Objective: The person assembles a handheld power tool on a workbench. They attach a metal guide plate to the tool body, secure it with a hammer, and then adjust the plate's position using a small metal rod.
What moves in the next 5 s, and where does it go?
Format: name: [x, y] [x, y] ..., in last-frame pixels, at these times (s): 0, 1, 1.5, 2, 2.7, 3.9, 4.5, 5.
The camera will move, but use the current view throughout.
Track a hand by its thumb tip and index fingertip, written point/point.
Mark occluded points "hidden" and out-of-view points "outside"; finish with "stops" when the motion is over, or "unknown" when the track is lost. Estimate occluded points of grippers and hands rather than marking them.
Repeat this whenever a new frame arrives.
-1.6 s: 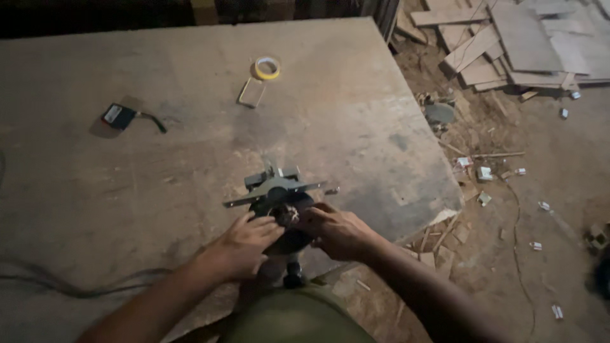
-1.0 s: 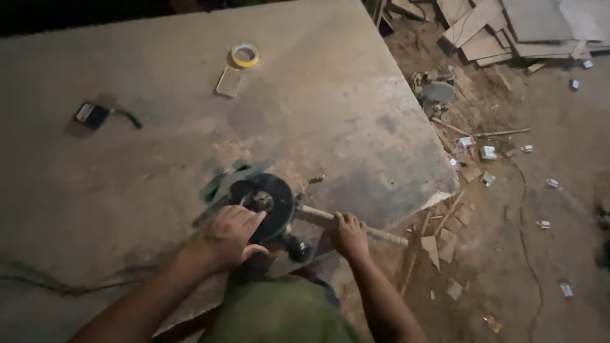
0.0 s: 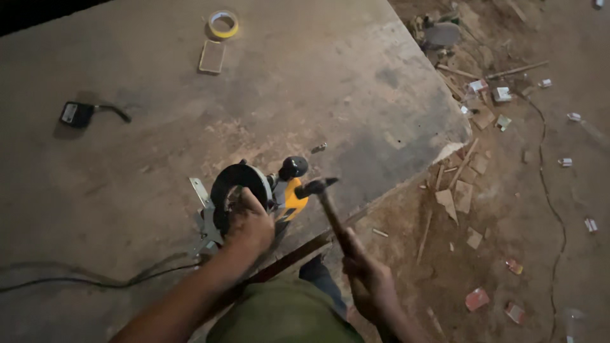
orange and black router with metal guide plate: [259, 200] [260, 202] [264, 206] [263, 204] [267, 206] [267, 213] [259, 208] [261, 199]
wooden-handled hammer: [340, 233] [323, 241] [328, 213] [310, 201] [316, 201] [338, 199] [313, 211] [343, 234]
left hand: [273, 212]/[247, 190] [259, 213]/[249, 193] [263, 228]/[256, 203] [261, 226]/[254, 204] [268, 232]/[259, 208] [269, 236]/[260, 213] [267, 226]/[253, 201] [267, 218]/[249, 192]
right hand: [353, 268]/[353, 232] [343, 269]/[346, 248] [335, 246]/[338, 211] [319, 236]/[322, 197] [324, 235]/[330, 197] [331, 236]/[342, 200] [321, 242]/[323, 211] [348, 276]/[348, 239]

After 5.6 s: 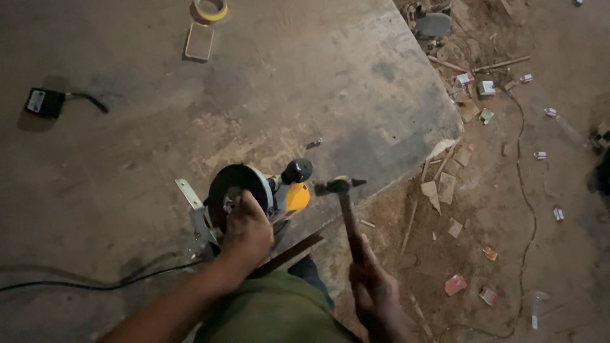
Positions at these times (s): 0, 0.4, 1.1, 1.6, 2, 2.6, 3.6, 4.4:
orange and black router with metal guide plate: [255, 200] [255, 201] [259, 198] [264, 203] [262, 204] [266, 208] [327, 199] [333, 202]
wooden-handled hammer: [354, 236] [322, 254] [342, 233] [322, 202] [346, 188] [317, 163] [313, 158] [313, 158]
left hand: [257, 216]/[247, 194] [258, 215]/[246, 190] [277, 219]/[250, 192] [285, 228]/[259, 201] [293, 227]/[266, 200] [301, 228]/[278, 202] [287, 251]/[261, 227] [303, 238]/[306, 225]
right hand: [355, 276]/[355, 246] [346, 287]/[340, 258] [351, 271]/[353, 237] [324, 235]/[332, 197] [347, 217]/[348, 190] [320, 181]/[309, 173] [355, 190]/[349, 176] [357, 194]/[347, 179]

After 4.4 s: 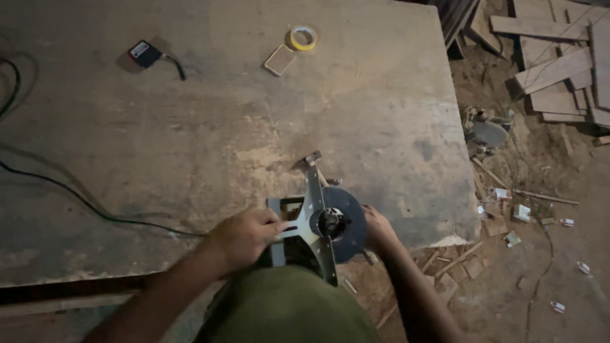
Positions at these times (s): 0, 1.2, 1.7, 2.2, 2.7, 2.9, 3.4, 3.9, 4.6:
orange and black router with metal guide plate: [319, 227] [321, 227] [318, 230] [323, 238] [329, 232] [334, 240] [337, 240] [322, 226] [263, 214]
left hand: [276, 238]/[284, 229] [286, 253]/[280, 202] [286, 224]/[285, 221] [293, 242]/[294, 243] [305, 244]/[307, 252] [313, 248]/[311, 254] [312, 253]/[303, 268] [294, 230]/[295, 235] [246, 197]/[252, 200]
right hand: [347, 235]/[344, 217] [351, 234]/[349, 216] [343, 230]/[345, 219] [352, 234]/[348, 218] [356, 235]/[349, 219] [367, 233]/[364, 227] [376, 229]/[371, 226] [347, 221]/[345, 208] [321, 205]/[321, 195]

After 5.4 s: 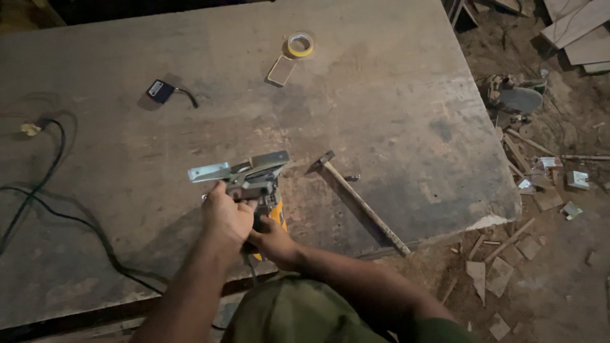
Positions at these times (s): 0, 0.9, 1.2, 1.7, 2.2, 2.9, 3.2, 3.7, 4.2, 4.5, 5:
orange and black router with metal guide plate: [257, 198] [252, 185] [248, 182] [244, 180] [245, 186] [249, 194] [253, 189] [267, 190] [269, 192] [263, 186] [256, 183]
small metal rod bit: [352, 177] [352, 177] [352, 177] [352, 177] [352, 177] hidden hidden hidden [333, 176] [272, 155] [245, 151]
left hand: [219, 182]/[231, 176] [232, 165]/[227, 142] [230, 161]/[225, 142] [227, 160]/[219, 135] [240, 170]/[245, 136] [248, 178]/[251, 151] [243, 169]/[245, 141] [257, 167]/[257, 141] [260, 167]/[254, 144] [260, 164]/[257, 141] [251, 157]/[255, 136]
right hand: [242, 231]/[240, 226] [255, 181]/[241, 184] [252, 176]/[240, 182] [253, 178]/[243, 186] [253, 195]/[249, 200] [315, 170]/[311, 177] [336, 187]/[335, 178] [343, 192]/[342, 186] [338, 180]/[339, 175] [274, 163]/[275, 149] [254, 157]/[244, 147]

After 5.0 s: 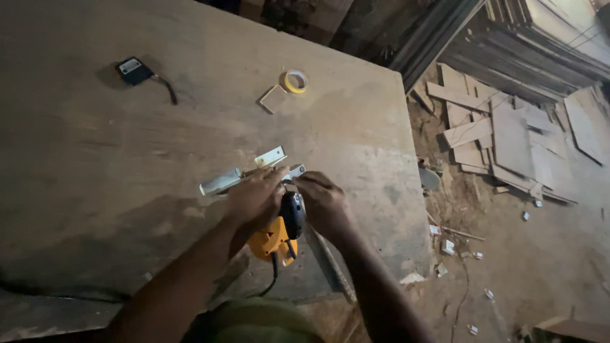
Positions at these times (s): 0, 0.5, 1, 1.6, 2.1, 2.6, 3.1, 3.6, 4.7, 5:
orange and black router with metal guide plate: [276, 213] [273, 213] [274, 216] [273, 213] [270, 212] [257, 212] [258, 217] [258, 216] [274, 221] [281, 222]
small metal rod bit: [289, 182] [291, 179] [291, 180] [292, 184] [292, 184] [270, 182] [279, 178] [287, 175] [310, 205] [316, 213]
left hand: [280, 187]/[284, 166] [284, 185]/[289, 167] [284, 185]/[288, 166] [276, 188]/[278, 167] [270, 189]/[275, 167] [250, 189]/[250, 163] [255, 192]/[258, 168] [258, 197]/[254, 170] [299, 223]/[300, 208] [300, 219]/[298, 204]
right hand: [299, 191]/[293, 179] [304, 186]/[298, 180] [301, 186]/[297, 177] [301, 190]/[303, 179] [300, 192]/[301, 181] [275, 193]/[273, 182] [267, 193]/[264, 183] [290, 184]/[288, 175] [313, 228]/[304, 225] [312, 230]/[303, 236]

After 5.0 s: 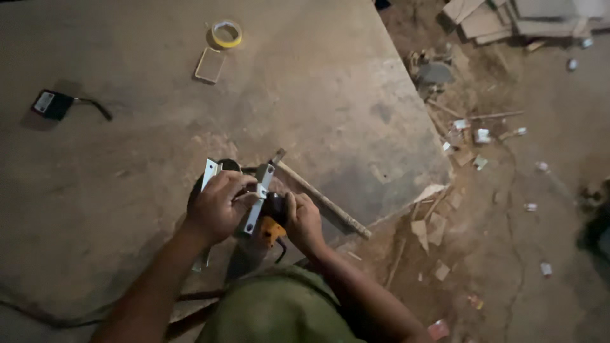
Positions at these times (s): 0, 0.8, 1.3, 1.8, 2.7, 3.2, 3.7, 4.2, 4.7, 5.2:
orange and black router with metal guide plate: [248, 204] [249, 201] [237, 204] [233, 206] [230, 210] [234, 214] [255, 210] stops
left hand: [257, 198]/[252, 182] [242, 203]/[247, 179] [242, 208]/[244, 188] [243, 208]/[244, 185] [246, 203]/[230, 207] [236, 212]/[232, 196] [246, 215]/[247, 203] [254, 201]/[242, 216] [248, 203]/[240, 220] [257, 211]/[249, 206]
right hand: [289, 196]/[285, 204] [303, 205]/[300, 193] [284, 204]/[284, 197] [277, 210]/[275, 199] [303, 218]/[304, 217] [267, 225]/[270, 201] [274, 228]/[278, 197] [282, 234]/[280, 209] [286, 237]/[283, 215] [281, 235]/[279, 210]

